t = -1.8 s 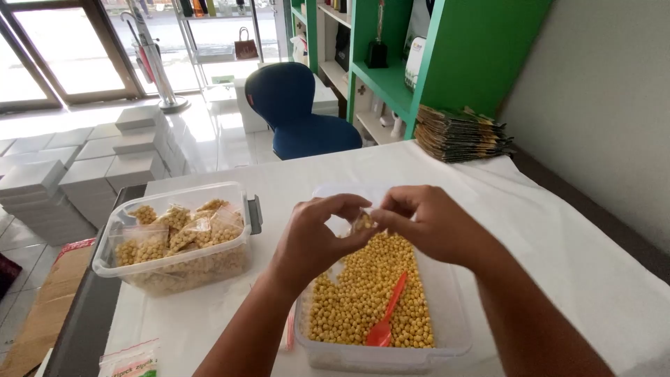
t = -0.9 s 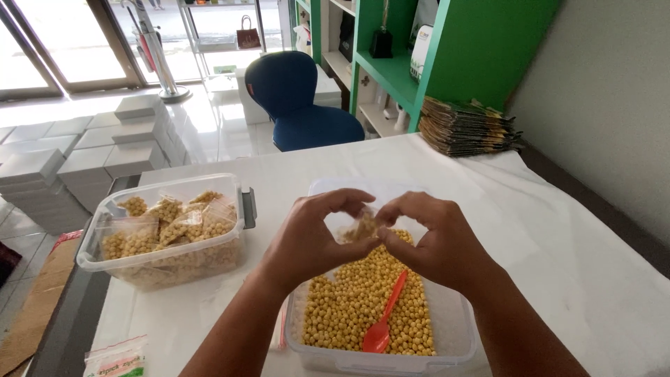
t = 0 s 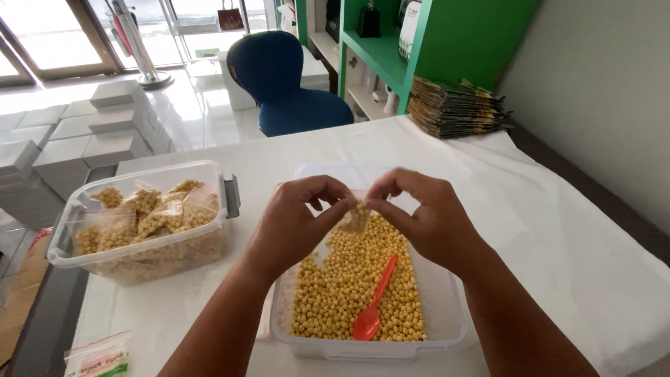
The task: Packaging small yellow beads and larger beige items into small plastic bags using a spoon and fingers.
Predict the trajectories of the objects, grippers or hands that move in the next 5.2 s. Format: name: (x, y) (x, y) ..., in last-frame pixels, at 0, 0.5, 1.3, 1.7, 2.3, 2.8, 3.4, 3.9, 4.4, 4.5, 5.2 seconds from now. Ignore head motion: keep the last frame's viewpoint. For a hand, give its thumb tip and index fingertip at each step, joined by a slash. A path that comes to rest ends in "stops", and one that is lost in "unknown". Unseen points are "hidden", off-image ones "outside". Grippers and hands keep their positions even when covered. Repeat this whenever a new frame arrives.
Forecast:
small clear zip bag: (356, 216) (361, 212) (365, 220) (358, 212) (358, 219) (361, 219) (356, 216) (339, 213) hidden hidden hidden
left hand: (353, 202)/(352, 199) (357, 205)/(356, 202) (355, 210)/(357, 207) (353, 201)/(352, 199) (354, 205)/(355, 205) (355, 209)/(357, 208) (351, 200)/(349, 201) (345, 198)/(335, 166) (140, 186)/(106, 144) (175, 236)/(168, 212) (237, 328)/(232, 335)
right hand: (369, 204)/(365, 197) (368, 198)/(368, 198) (371, 208)/(375, 206) (374, 205)/(377, 207) (372, 207)/(372, 209) (370, 209)/(371, 209) (374, 204)/(376, 209) (362, 211)/(380, 224) (354, 231)/(378, 246) (353, 234)/(379, 248) (354, 239)/(380, 247)

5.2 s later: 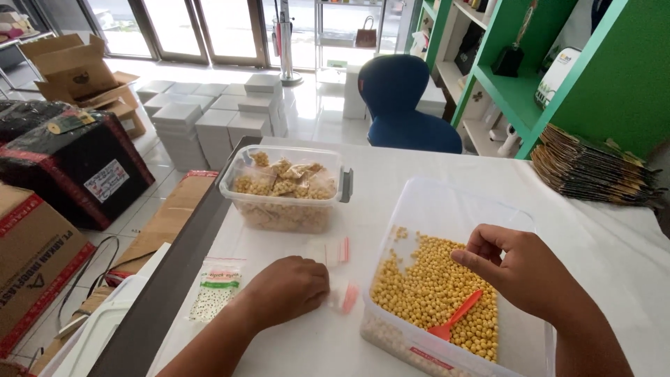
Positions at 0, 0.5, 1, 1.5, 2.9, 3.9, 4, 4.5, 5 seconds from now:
small clear zip bag: hidden hidden (329, 287) (305, 235) (470, 235) (473, 230) (474, 226) (478, 216) (475, 237)
left hand: (324, 292)/(317, 296) (317, 291)/(309, 300) (324, 293)/(319, 294) (300, 241)/(299, 234) (477, 237)/(459, 240) (472, 218)/(469, 230) (470, 218)/(462, 232) (475, 220)/(469, 239) (479, 232)/(462, 249)
right hand: (452, 255)/(476, 271) (453, 256)/(478, 273) (452, 256)/(474, 272) (453, 259)/(476, 273) (470, 235)/(471, 246) (476, 232)/(480, 245) (480, 231)/(484, 245) (472, 232)/(468, 234) (470, 235)/(476, 244)

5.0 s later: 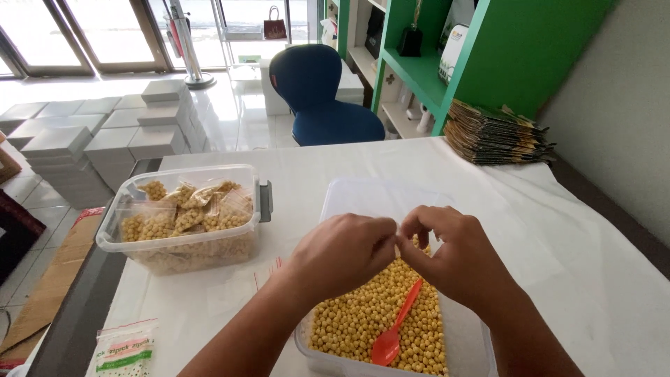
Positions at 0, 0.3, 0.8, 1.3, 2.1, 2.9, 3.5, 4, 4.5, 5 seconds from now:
orange plastic spoon: (396, 328) (396, 328) (396, 328) (396, 328) (396, 332) (381, 332) (437, 276) (453, 228) (444, 232) (443, 223)
small clear zip bag: (398, 239) (397, 237) (395, 235) (402, 252) (388, 223) (379, 210) (386, 232) (383, 240) (385, 243) (384, 234)
left hand: (400, 235)/(388, 254) (397, 242)/(401, 238) (394, 250)/(404, 222) (403, 261)/(413, 240) (403, 245)/(383, 225) (396, 230)/(379, 206) (404, 250)/(390, 225) (407, 264)/(394, 230) (407, 264)/(393, 229) (402, 256)/(394, 228)
right hand: (393, 238)/(400, 244) (396, 240)/(399, 246) (399, 235)/(399, 235) (396, 235)/(410, 239) (411, 329)/(413, 325) (383, 319)/(387, 324) (444, 272)/(458, 283) (461, 225)/(465, 239) (449, 229)/(464, 243) (454, 217)/(477, 237)

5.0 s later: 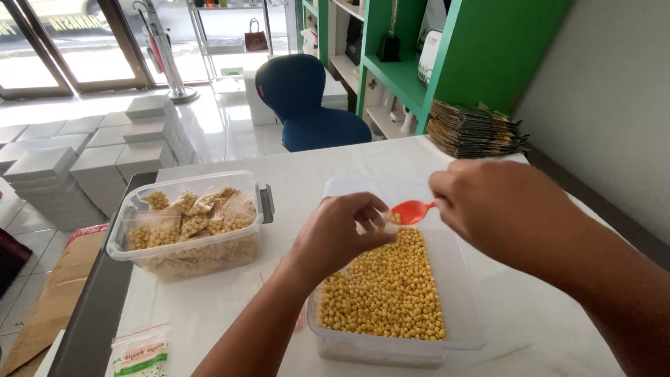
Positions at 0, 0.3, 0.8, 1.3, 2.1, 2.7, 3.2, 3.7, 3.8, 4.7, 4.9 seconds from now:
orange plastic spoon: (430, 205) (438, 228) (390, 307) (436, 246) (436, 217) (441, 231) (399, 315) (437, 238) (446, 223) (437, 212) (430, 207)
small clear zip bag: (379, 223) (375, 201) (379, 206) (378, 226) (383, 233) (378, 216) (379, 207) (378, 223) (377, 226) (379, 231) (383, 230)
left hand: (397, 240)/(388, 216) (395, 214)/(377, 195) (395, 221)/(379, 201) (398, 240)/(388, 220) (397, 248)/(387, 226) (393, 217)/(380, 206) (393, 218)/(379, 199) (388, 236)/(384, 214) (395, 237)/(382, 218) (395, 242)/(385, 217) (394, 237)/(386, 225)
right hand: (440, 201)/(461, 217) (458, 219)/(461, 234) (393, 305)/(403, 306) (446, 241)/(454, 255) (442, 217)/(458, 221) (462, 224)/(462, 240) (404, 306)/(409, 306) (448, 231)/(449, 238) (455, 220)/(466, 231) (439, 212)/(458, 223) (435, 206)/(453, 215)

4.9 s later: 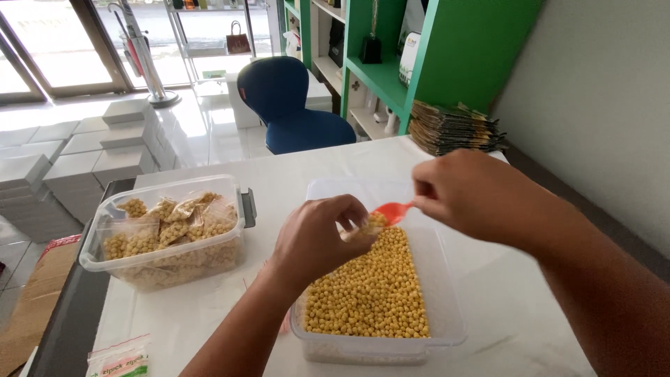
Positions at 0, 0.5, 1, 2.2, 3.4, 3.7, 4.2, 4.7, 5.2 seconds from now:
orange plastic spoon: (408, 205) (398, 258) (382, 312) stops
small clear zip bag: (363, 229) (357, 212) (354, 220) (368, 228) hidden hidden hidden hidden hidden
small clear zip bag: hidden hidden hidden hidden hidden (253, 328) (240, 281) (363, 217) (374, 219)
left hand: (375, 236)/(366, 224) (367, 221)/(357, 206) (367, 217)/(353, 205) (367, 214)/(367, 218) (212, 289)/(226, 292) (219, 353)/(231, 346) (248, 279)/(233, 287) (362, 208)/(366, 207) (352, 198)/(338, 168)
right hand: (413, 205)/(431, 213) (412, 244)/(419, 253) (366, 213)/(366, 213) (370, 216)/(374, 220) (360, 236)/(395, 246) (359, 240)/(393, 250) (358, 240)/(393, 248) (367, 223)/(369, 226) (376, 221)/(377, 227)

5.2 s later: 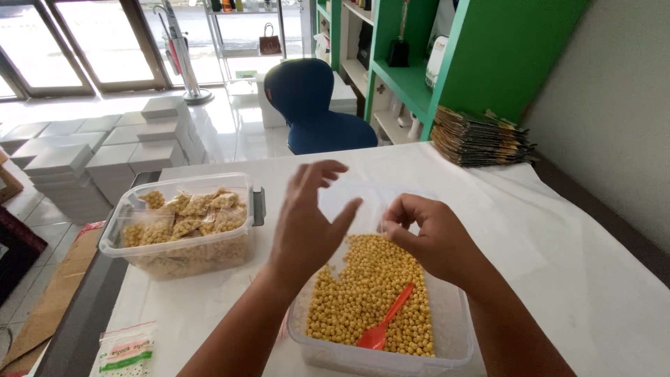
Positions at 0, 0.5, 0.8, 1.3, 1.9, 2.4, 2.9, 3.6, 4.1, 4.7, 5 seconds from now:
orange plastic spoon: (385, 322) (385, 322) (385, 322) (385, 322) (385, 322) (385, 322) (385, 322) (385, 322) (385, 322) (397, 333) (368, 287)
small clear zip bag: (381, 224) (379, 223) (376, 223) (378, 227) (382, 236) (381, 248) (371, 244) (371, 246) (379, 223) (371, 214) (369, 211)
left hand: (358, 202)/(345, 171) (386, 226)/(378, 226) (379, 216)/(378, 221) (370, 228)/(368, 234) (379, 247)/(392, 223) (388, 257)/(396, 235) (391, 251)/(398, 235) (388, 255)/(400, 239) (389, 239)/(384, 210) (381, 225)/(377, 202) (379, 222)/(375, 198)
right hand: (383, 226)/(384, 233) (375, 226)/(379, 238) (372, 225)/(382, 238) (382, 223)/(389, 239) (384, 230)/(386, 235) (381, 231)/(387, 238) (372, 230)/(384, 220) (372, 234)/(381, 218) (402, 212)/(394, 233) (404, 315)/(400, 321) (379, 281)/(377, 289)

